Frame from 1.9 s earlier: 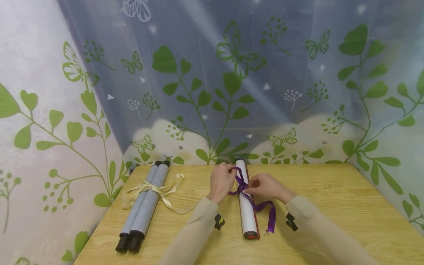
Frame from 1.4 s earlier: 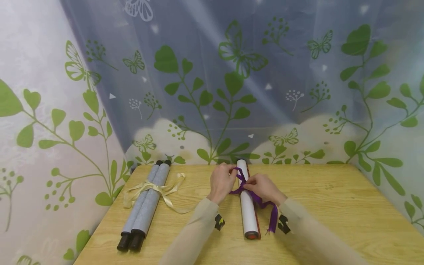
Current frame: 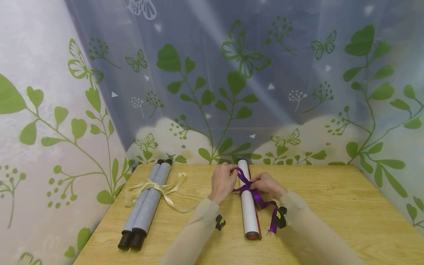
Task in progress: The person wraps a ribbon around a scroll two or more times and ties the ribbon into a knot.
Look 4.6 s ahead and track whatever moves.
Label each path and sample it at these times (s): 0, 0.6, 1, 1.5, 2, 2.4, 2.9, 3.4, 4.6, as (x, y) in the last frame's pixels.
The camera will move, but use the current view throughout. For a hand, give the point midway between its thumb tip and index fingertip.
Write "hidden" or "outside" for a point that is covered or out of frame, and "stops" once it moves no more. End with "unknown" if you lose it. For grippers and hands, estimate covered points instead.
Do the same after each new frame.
left hand: (237, 167) (236, 166) (236, 167) (232, 171) (222, 180) (220, 182) (219, 182) (214, 188) (214, 190)
right hand: (248, 185) (250, 184) (249, 179) (251, 181) (257, 176) (256, 174) (261, 172) (264, 178) (269, 186)

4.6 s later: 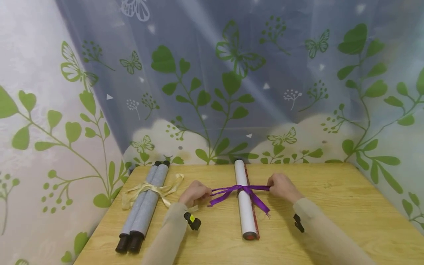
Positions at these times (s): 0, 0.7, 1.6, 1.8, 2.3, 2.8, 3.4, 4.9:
white scroll with red edge: (244, 199) (244, 199) (244, 199) (244, 199) (245, 200) (243, 200) (230, 194) (163, 181)
purple ribbon: (242, 188) (241, 188) (245, 189) (244, 189) (245, 189) (243, 191) (233, 185) (164, 173)
left hand: (212, 191) (216, 170) (237, 184) (242, 189) (246, 194) (242, 196) (231, 192) (165, 181)
right hand: (267, 185) (267, 173) (249, 184) (248, 187) (249, 190) (248, 190) (249, 180) (283, 179)

